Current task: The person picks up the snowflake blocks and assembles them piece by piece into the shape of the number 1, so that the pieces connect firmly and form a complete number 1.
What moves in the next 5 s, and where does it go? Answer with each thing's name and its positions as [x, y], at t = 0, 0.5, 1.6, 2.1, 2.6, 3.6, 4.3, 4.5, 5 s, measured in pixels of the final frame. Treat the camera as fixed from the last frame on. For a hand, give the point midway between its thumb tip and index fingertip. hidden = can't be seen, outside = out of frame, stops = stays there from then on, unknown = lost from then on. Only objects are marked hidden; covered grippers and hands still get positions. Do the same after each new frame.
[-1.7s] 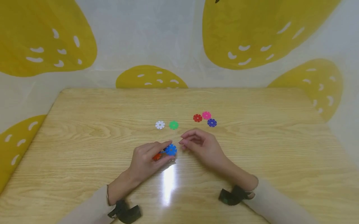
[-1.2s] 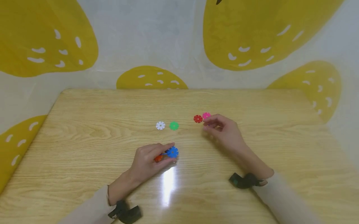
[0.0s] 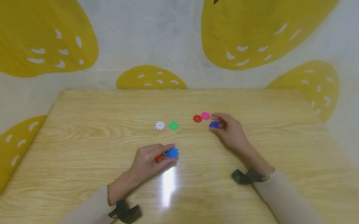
multicolored snowflake block chain: [169, 154] [169, 155] [169, 154] [170, 155] [170, 156] [170, 157] [172, 160] [172, 160] [172, 156]
dark blue snowflake block: [214, 125] [210, 134] [186, 151] [185, 152] [183, 153] [181, 156] [180, 158] [180, 158] [182, 153]
left hand: [177, 155] [177, 155] [178, 156] [179, 156] [179, 158] [179, 159] [180, 162] [181, 161] [180, 158]
right hand: [215, 123] [214, 135] [192, 152] [190, 153] [189, 156] [188, 160] [188, 163] [188, 164] [189, 158]

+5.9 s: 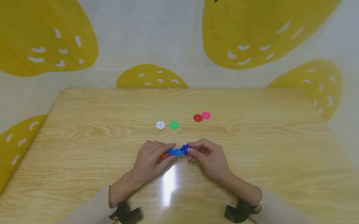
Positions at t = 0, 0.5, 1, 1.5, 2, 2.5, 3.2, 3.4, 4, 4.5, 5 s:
dark blue snowflake block: [186, 149] [185, 150] [177, 155] stops
pink snowflake block: [206, 115] [206, 115] [206, 115] [206, 115] [206, 115] [206, 115] [206, 115] [206, 115] [207, 114] [208, 115] [207, 123]
left hand: [179, 153] [181, 155] [183, 157] stops
right hand: [192, 150] [190, 150] [185, 155] [185, 156] [191, 145] [207, 121] [209, 115] [210, 115] [210, 114] [210, 115] [211, 122]

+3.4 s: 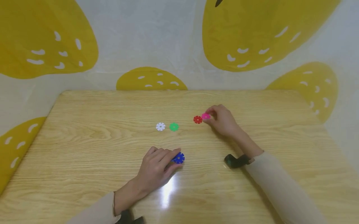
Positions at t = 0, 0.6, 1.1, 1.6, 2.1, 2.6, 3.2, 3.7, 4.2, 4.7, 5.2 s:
pink snowflake block: [206, 116] [206, 116] [207, 116] [207, 125] [204, 133] [195, 142] [189, 150] [187, 152] [186, 153] [186, 154] [186, 156]
right hand: [209, 117] [209, 116] [210, 117] [211, 124] [207, 132] [200, 141] [195, 151] [194, 153] [193, 154] [193, 158] [193, 160]

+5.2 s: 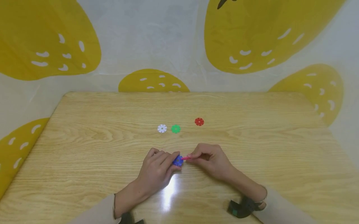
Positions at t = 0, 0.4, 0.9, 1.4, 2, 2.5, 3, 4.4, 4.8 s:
pink snowflake block: [187, 159] [187, 160] [187, 160] [187, 157] [188, 154] [188, 153] [182, 157] [179, 160] [179, 159]
right hand: [194, 163] [194, 164] [195, 165] [194, 160] [195, 157] [195, 154] [190, 159] [188, 160] [193, 150]

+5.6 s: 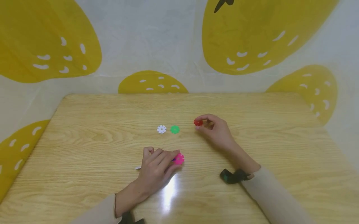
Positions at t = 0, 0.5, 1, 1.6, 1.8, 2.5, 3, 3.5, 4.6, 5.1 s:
red snowflake block: [199, 123] [198, 121] [192, 123] [194, 123] [194, 124] [195, 127] [194, 136] [192, 148] [189, 153] [188, 154]
right hand: [200, 125] [201, 121] [198, 122] [196, 124] [197, 124] [199, 127] [198, 137] [196, 148] [193, 153] [194, 155]

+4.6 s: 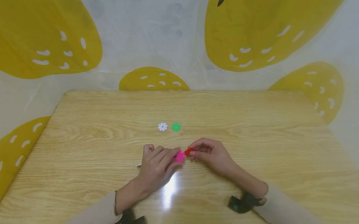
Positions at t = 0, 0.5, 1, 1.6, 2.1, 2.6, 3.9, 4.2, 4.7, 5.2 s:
multicolored snowflake block chain: [174, 157] [174, 156] [174, 157] [174, 159] [175, 160] [175, 157] [160, 159] [158, 161] stops
red snowflake block: [190, 152] [189, 153] [187, 154] [186, 155] [185, 157] [186, 154] [181, 153] [178, 155] stops
right hand: [194, 152] [195, 154] [193, 157] [192, 159] [192, 161] [192, 156] [187, 153] unknown

